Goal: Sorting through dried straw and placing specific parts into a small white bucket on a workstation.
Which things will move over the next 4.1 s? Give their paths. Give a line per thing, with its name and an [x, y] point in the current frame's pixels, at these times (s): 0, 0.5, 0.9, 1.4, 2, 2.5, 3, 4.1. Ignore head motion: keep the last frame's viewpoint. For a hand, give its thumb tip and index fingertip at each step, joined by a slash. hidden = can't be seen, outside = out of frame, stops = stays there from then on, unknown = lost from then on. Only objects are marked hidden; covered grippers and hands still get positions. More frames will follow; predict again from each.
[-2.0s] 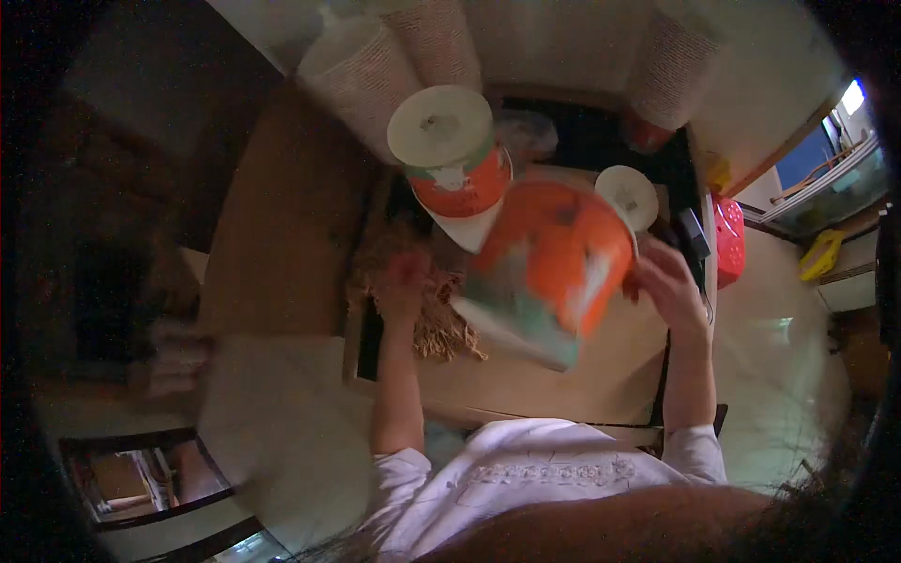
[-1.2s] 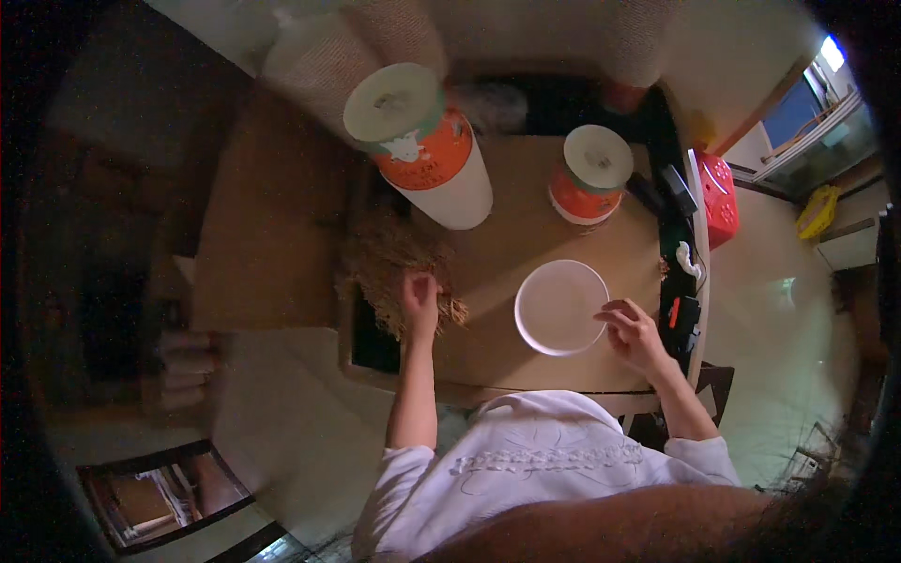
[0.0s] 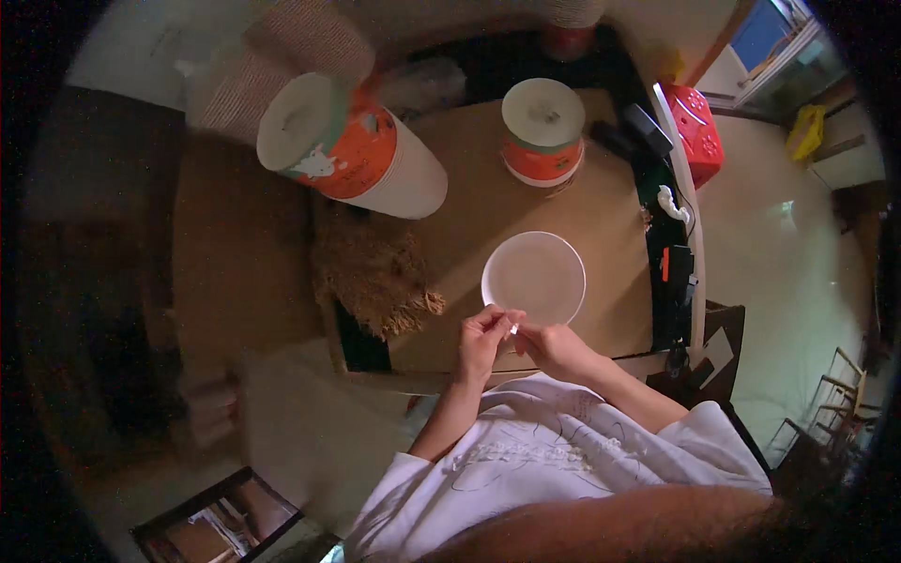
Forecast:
orange paper bucket with white interior: [534, 279] [534, 279] [534, 279] [537, 283] [554, 322] [556, 321] [555, 321] [569, 336]
piece of brown twine: [512, 338] [522, 323] [520, 315] [594, 283] [588, 329] [592, 331] [593, 331] [531, 285]
left hand: [513, 317]/[520, 312] [516, 311]/[518, 313] [520, 296]/[512, 306] [525, 247]/[519, 243] [504, 297]/[510, 289] [511, 290]/[521, 277] [515, 290]/[527, 279] [526, 280]/[529, 287]
right hand: [523, 348]/[517, 338] [533, 320]/[535, 323] [526, 308]/[526, 308] [595, 281]/[596, 280] [532, 302]/[532, 303] [534, 296]/[532, 295] [533, 294]/[530, 292] [533, 289]/[543, 283]

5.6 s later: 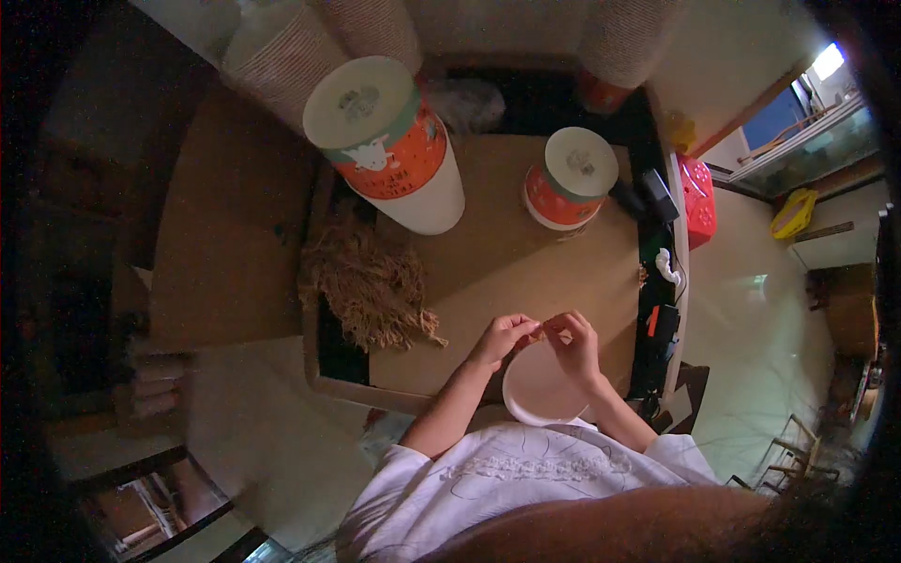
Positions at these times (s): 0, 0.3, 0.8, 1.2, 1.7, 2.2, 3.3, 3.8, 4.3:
left hand: [534, 323]/[539, 329] [526, 319]/[535, 322] [527, 328]/[534, 326] [527, 324]/[530, 323] [523, 323]/[524, 324] [520, 328]/[522, 329] [523, 331]/[526, 324] [521, 330]/[524, 326] [519, 321]/[522, 318]

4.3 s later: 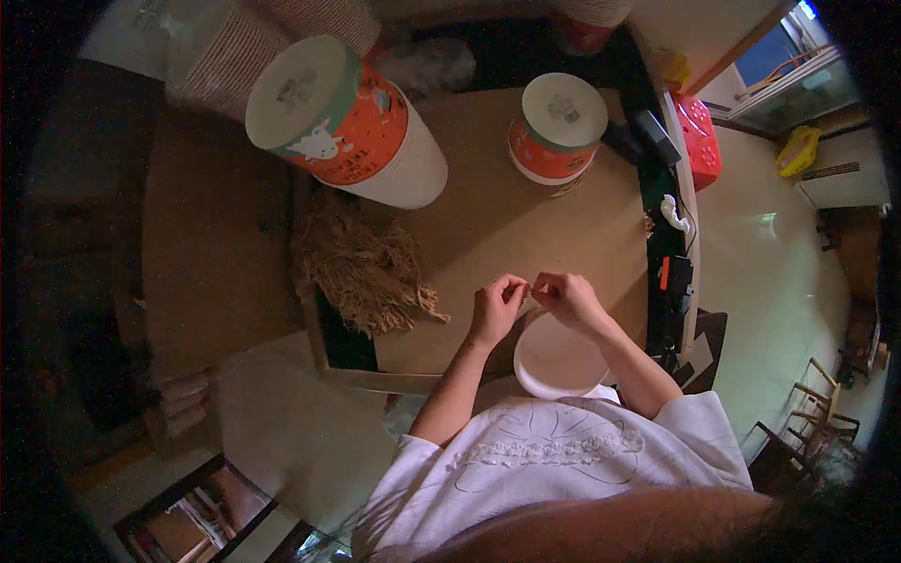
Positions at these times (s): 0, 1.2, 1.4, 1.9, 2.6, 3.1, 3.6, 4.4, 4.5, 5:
orange paper bucket with white interior: [558, 355] [563, 344] [559, 346] [557, 350] [558, 354] [558, 357] [536, 294] [524, 308] [525, 309] [531, 318]
piece of brown twine: [529, 293] [552, 281] [526, 273] [510, 277] [503, 276] [502, 276] [556, 236] [591, 274] [591, 274] [611, 268]
left hand: [521, 287]/[524, 283] [536, 272]/[537, 270] [512, 259]/[511, 261] [548, 297]/[548, 292] [547, 285]/[545, 283] [548, 285]/[548, 279] [493, 311]/[485, 305] [480, 312]/[461, 295] [479, 312]/[460, 294] [485, 319]/[481, 306]
right hand: [540, 296]/[541, 293] [550, 278]/[550, 282] [556, 291]/[555, 294] [555, 290]/[554, 299] [557, 300]/[555, 306] [556, 302]/[558, 308] [586, 310]/[584, 315] [648, 296]/[647, 292] [636, 297]/[635, 294] [619, 266]/[619, 265]

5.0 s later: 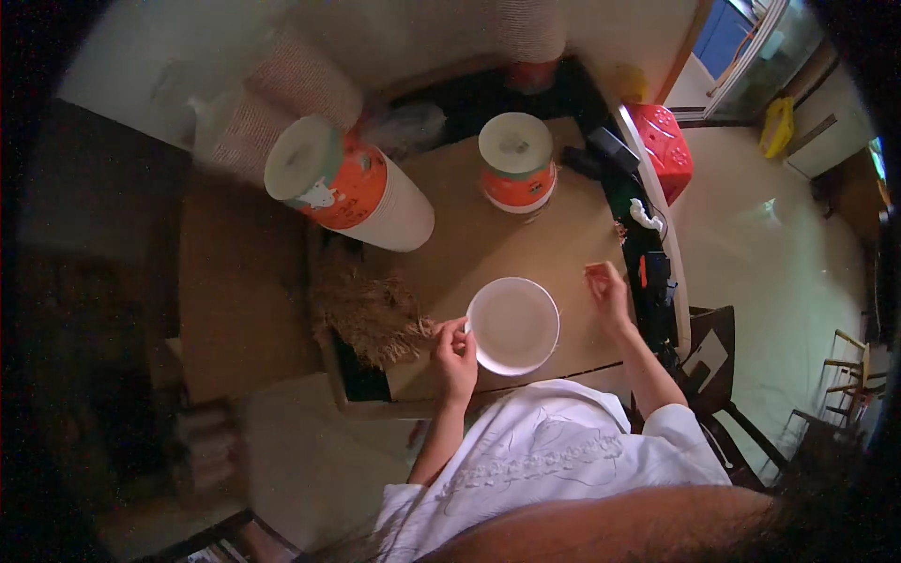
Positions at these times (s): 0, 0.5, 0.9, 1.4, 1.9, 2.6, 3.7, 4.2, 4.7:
piece of brown twine: [587, 274] [551, 343] [506, 350] [497, 346] [500, 347] [505, 340] [501, 334] [487, 312] [490, 306]
left hand: [473, 333]/[468, 321] [544, 347]/[546, 340] [503, 342]/[501, 341] [491, 340]/[481, 349] [480, 335]/[487, 354] [495, 343]/[492, 329] [496, 333]/[494, 340] [470, 310]/[472, 305] [471, 302]/[478, 291]
right hand: [596, 273]/[597, 272] [559, 347]/[564, 336] [513, 359]/[510, 331] [501, 371]/[495, 344] [512, 349]/[516, 349] [519, 338]/[520, 340] [510, 336]/[510, 338] [494, 317]/[497, 320] [492, 308]/[495, 309]

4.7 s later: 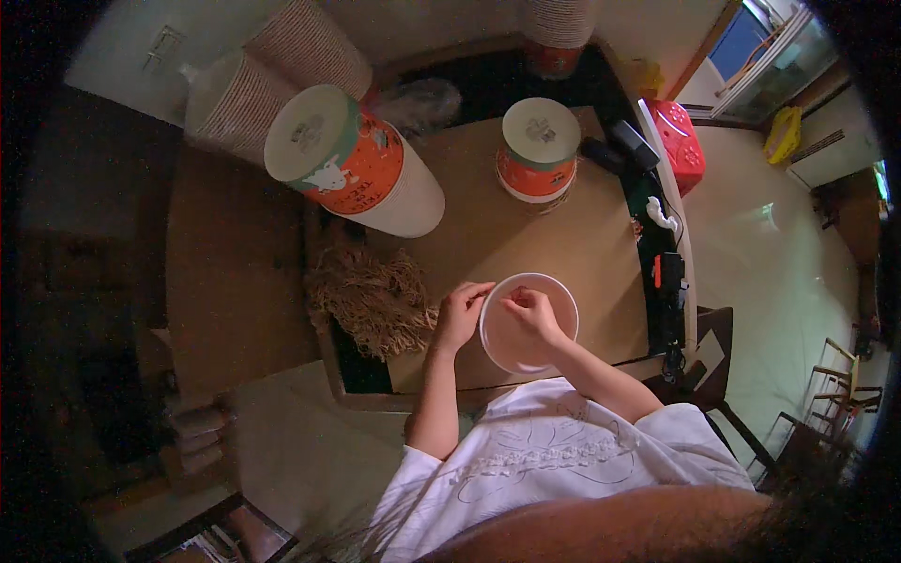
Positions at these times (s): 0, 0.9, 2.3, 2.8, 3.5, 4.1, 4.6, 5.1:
orange paper bucket with white interior: [527, 324] [543, 318] [560, 349] [498, 339] [532, 356] [552, 361] [555, 359] [564, 352]
piece of brown twine: [501, 300] [487, 314] [536, 311] [541, 312] [535, 302] [541, 305] [540, 306] [562, 352]
left hand: [483, 295]/[491, 284] [495, 293]/[496, 293] [549, 351]/[549, 333] [531, 317]/[536, 315] [527, 298]/[522, 299] [532, 302]/[528, 303] [538, 312]/[538, 306] [539, 310]/[534, 307]
right hand: [503, 302]/[505, 303] [489, 345]/[479, 335] [547, 295]/[549, 293] [546, 314]/[547, 306] [543, 297]/[543, 293] [549, 305]/[545, 302] [547, 297]/[545, 294] [547, 297]/[545, 295]

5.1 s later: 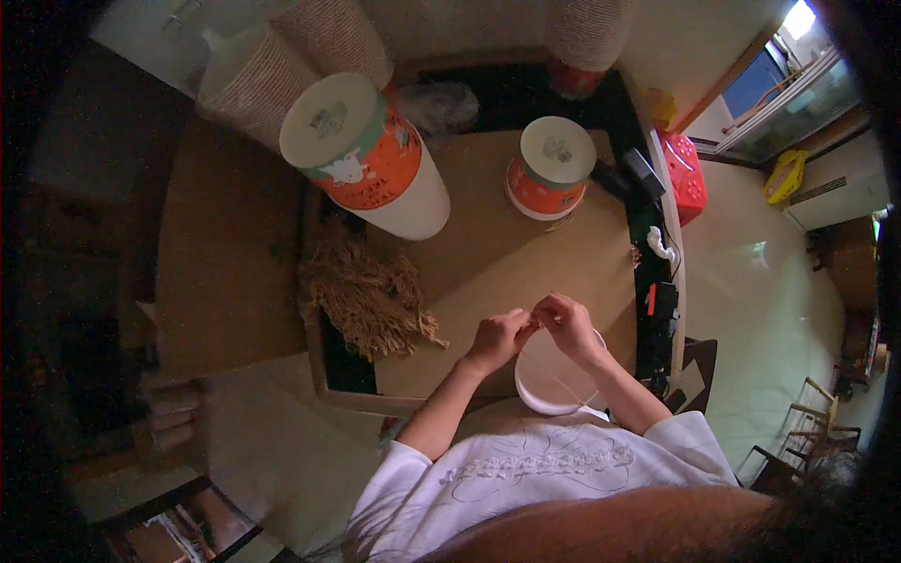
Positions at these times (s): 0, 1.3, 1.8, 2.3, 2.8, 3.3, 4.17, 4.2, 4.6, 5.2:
piece of brown twine: [552, 369] [552, 378] [552, 374] [549, 372] [550, 368] [548, 368] [554, 375] [555, 375] [550, 367] [529, 332]

